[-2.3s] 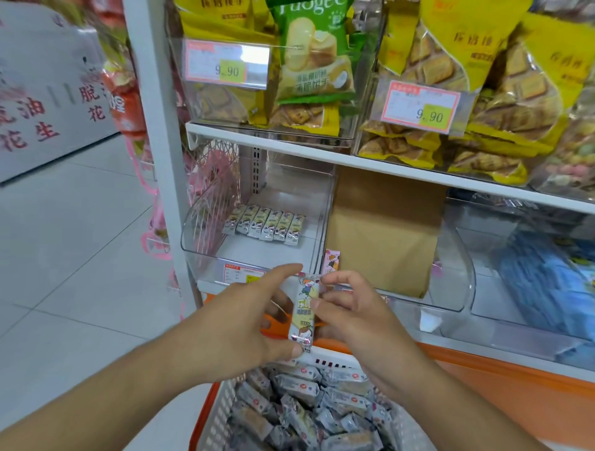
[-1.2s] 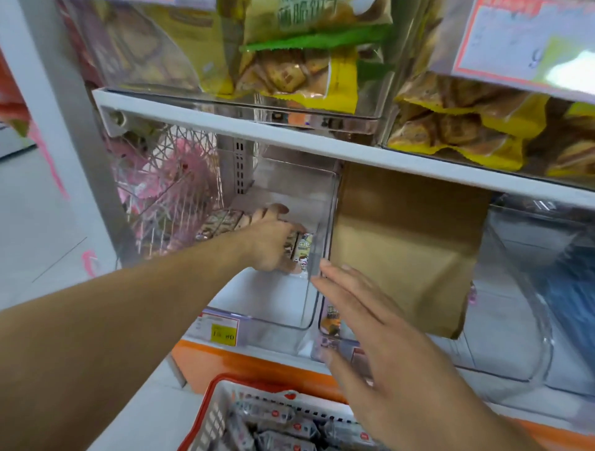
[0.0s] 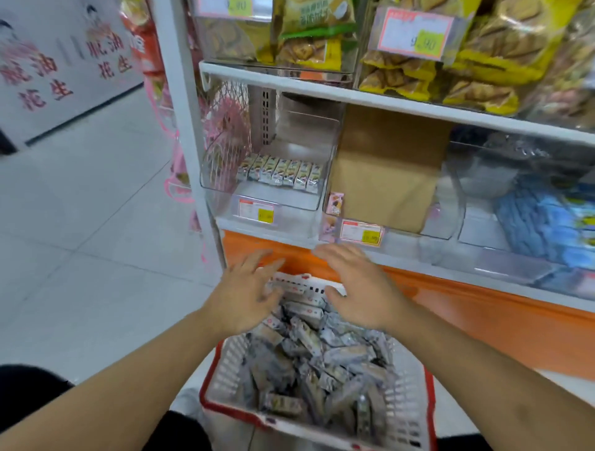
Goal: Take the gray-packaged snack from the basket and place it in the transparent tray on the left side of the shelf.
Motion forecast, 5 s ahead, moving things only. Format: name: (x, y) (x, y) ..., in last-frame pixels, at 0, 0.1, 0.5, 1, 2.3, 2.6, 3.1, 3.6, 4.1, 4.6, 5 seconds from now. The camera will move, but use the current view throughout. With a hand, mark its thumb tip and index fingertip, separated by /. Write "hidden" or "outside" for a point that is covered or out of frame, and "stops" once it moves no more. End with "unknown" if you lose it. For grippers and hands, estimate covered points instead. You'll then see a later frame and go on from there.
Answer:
gray-wrapped snack bar: hidden hidden hidden (289, 305) (288, 200) (245, 172) (236, 183) stops
gray-wrapped snack bar: hidden hidden hidden hidden hidden hidden hidden hidden hidden (294, 322) (278, 332)
left hand: (282, 289)/(283, 259) (268, 309)/(259, 273) (264, 316)/(243, 283) (262, 308)/(243, 280) (251, 197)/(246, 166) (217, 217)/(210, 174) (224, 217)/(212, 174) (226, 217)/(213, 174) (258, 237)/(256, 205) (258, 341)/(237, 282) (260, 361)/(238, 285)
right hand: (327, 286)/(315, 249) (321, 307)/(312, 271) (291, 306)/(290, 274) (306, 314)/(293, 295) (274, 217)/(287, 169) (231, 183)/(246, 149) (236, 197)/(235, 170) (227, 192)/(233, 174) (261, 194)/(253, 179) (287, 327)/(286, 307) (272, 336)/(278, 327)

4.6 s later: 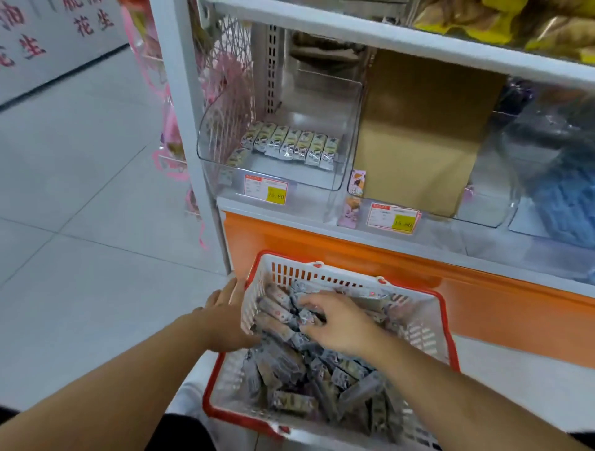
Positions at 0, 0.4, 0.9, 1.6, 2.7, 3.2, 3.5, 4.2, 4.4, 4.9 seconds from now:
gray-wrapped snack bar: (309, 318) (289, 328) (328, 285) (343, 222) (250, 158) stops
left hand: (268, 340)/(242, 271) (270, 362)/(243, 275) (326, 309)/(320, 249) (353, 206)/(338, 235) (239, 194)/(225, 146) (246, 189)/(234, 139) (297, 253)/(285, 199) (284, 351)/(259, 288) (278, 353)/(261, 289) (319, 321)/(314, 280)
right hand: (301, 324)/(298, 301) (282, 332)/(289, 321) (343, 273)/(346, 273) (335, 253)/(340, 177) (246, 176)/(250, 146) (240, 163)/(258, 123) (297, 196)/(296, 174) (283, 326)/(292, 305) (282, 318)/(289, 304) (338, 283)/(345, 285)

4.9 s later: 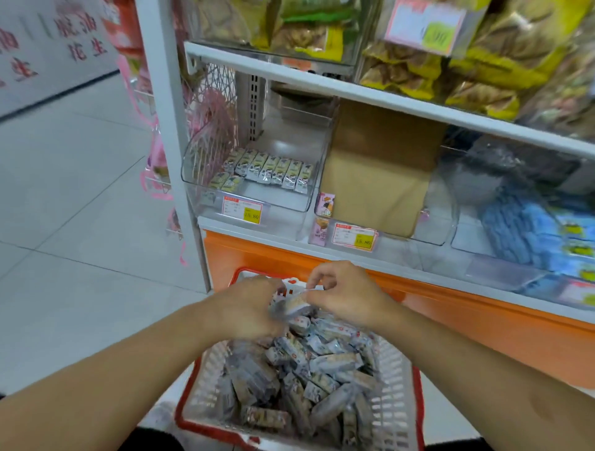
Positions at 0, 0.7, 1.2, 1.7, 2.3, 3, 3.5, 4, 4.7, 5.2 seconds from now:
gray-wrapped snack bar: (296, 303) (314, 241) (292, 200) (242, 182) (242, 187) stops
gray-wrapped snack bar: hidden hidden hidden hidden hidden (288, 343) (285, 341) (290, 319) (321, 232) (288, 214)
left hand: (286, 330)/(284, 293) (304, 255)/(312, 242) (269, 203)/(274, 196) (218, 213)/(208, 172) (225, 211)/(212, 172) (262, 318)/(255, 273) (253, 356)/(243, 302) (282, 292)/(272, 282) (319, 265)/(317, 200) (295, 242)/(301, 178)
right hand: (303, 294)/(309, 296) (337, 238)/(332, 197) (279, 221)/(293, 162) (227, 195)/(242, 157) (231, 199)/(247, 163) (304, 314)/(306, 300) (292, 355)/(298, 333) (304, 331)/(297, 311) (320, 234)/(319, 229) (297, 203)/(299, 205)

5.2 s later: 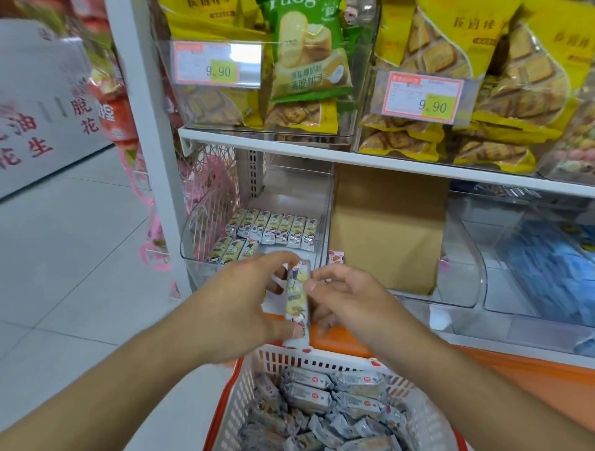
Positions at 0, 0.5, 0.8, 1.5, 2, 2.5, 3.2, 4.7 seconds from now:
gray-wrapped snack bar: (297, 303) (270, 254) (262, 257) stops
gray-wrapped snack bar: hidden hidden hidden hidden hidden (353, 385) (354, 395) (322, 308)
left hand: (307, 332)/(308, 253) (268, 273)/(275, 231) (257, 278)/(267, 242) (273, 239)/(281, 209) (296, 389)/(290, 338) (276, 412)/(248, 363) (277, 399)/(256, 363) (331, 358)/(336, 266)
right hand: (306, 281)/(308, 280) (323, 259)/(320, 221) (325, 262)/(322, 225) (337, 267)/(336, 217) (365, 378)/(357, 336) (365, 404)/(364, 368) (376, 409)/(361, 385) (319, 293)/(314, 286)

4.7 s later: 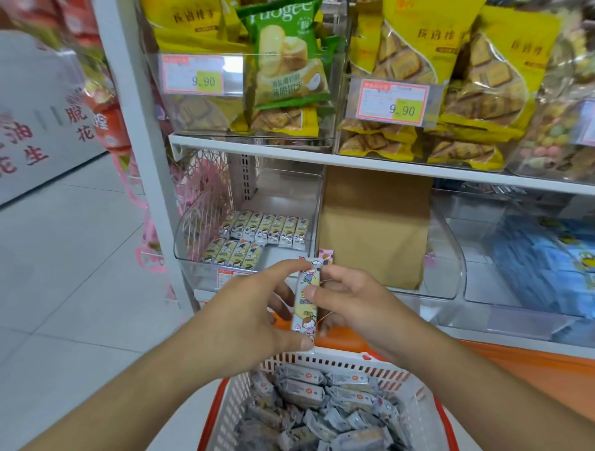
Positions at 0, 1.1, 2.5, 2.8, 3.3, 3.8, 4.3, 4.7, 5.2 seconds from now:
gray-wrapped snack bar: (307, 300) (267, 261) stops
gray-wrapped snack bar: hidden hidden (351, 399) (351, 399) (343, 406) (335, 389) (335, 304) (315, 293) (304, 310)
left hand: (315, 346)/(319, 261) (261, 280)/(275, 242) (287, 398)/(270, 345) (283, 436)/(249, 367) (286, 431)/(255, 367) (318, 394)/(330, 371) (343, 349)/(334, 282) (299, 299)/(279, 265) (318, 342)/(306, 263)
right hand: (304, 287)/(301, 281) (318, 271)/(306, 229) (363, 395)/(355, 370) (357, 415)/(349, 381) (362, 413)/(355, 419) (360, 339)/(356, 338) (338, 290)/(332, 293) (323, 299)/(322, 287) (303, 315)/(312, 306)

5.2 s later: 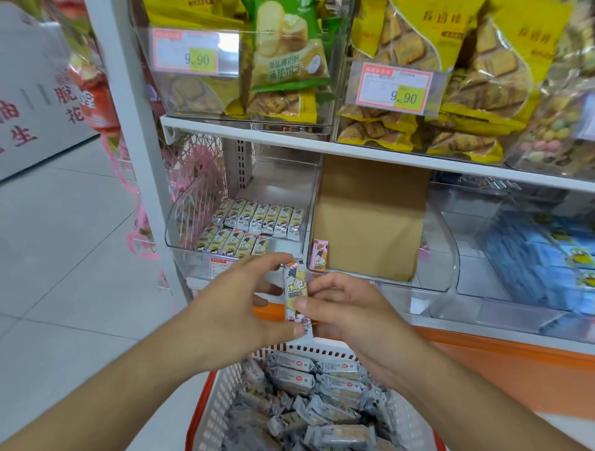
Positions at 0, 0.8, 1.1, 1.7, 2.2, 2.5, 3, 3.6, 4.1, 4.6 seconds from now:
gray-wrapped snack bar: (297, 299) (277, 247) (273, 251) (273, 253) (273, 253) (273, 253) (273, 253) (273, 253) (273, 253) hidden
gray-wrapped snack bar: hidden hidden hidden hidden (292, 385) (292, 385) (290, 392) (307, 365) (316, 292) (287, 282)
left hand: (310, 331)/(300, 252) (277, 262)/(279, 228) (272, 266)/(279, 235) (281, 233)/(285, 216) (283, 356)/(276, 327) (263, 396)/(232, 350) (276, 401)/(243, 356) (302, 398)/(297, 358) (332, 336)/(319, 287) (298, 320)/(306, 240)
right hand: (295, 304)/(304, 295) (303, 269)/(298, 222) (304, 271)/(297, 224) (309, 273)/(299, 223) (332, 377)/(327, 350) (320, 405)/(316, 365) (297, 402)/(303, 382) (322, 375)/(306, 341) (328, 291)/(332, 285) (299, 267)/(301, 259)

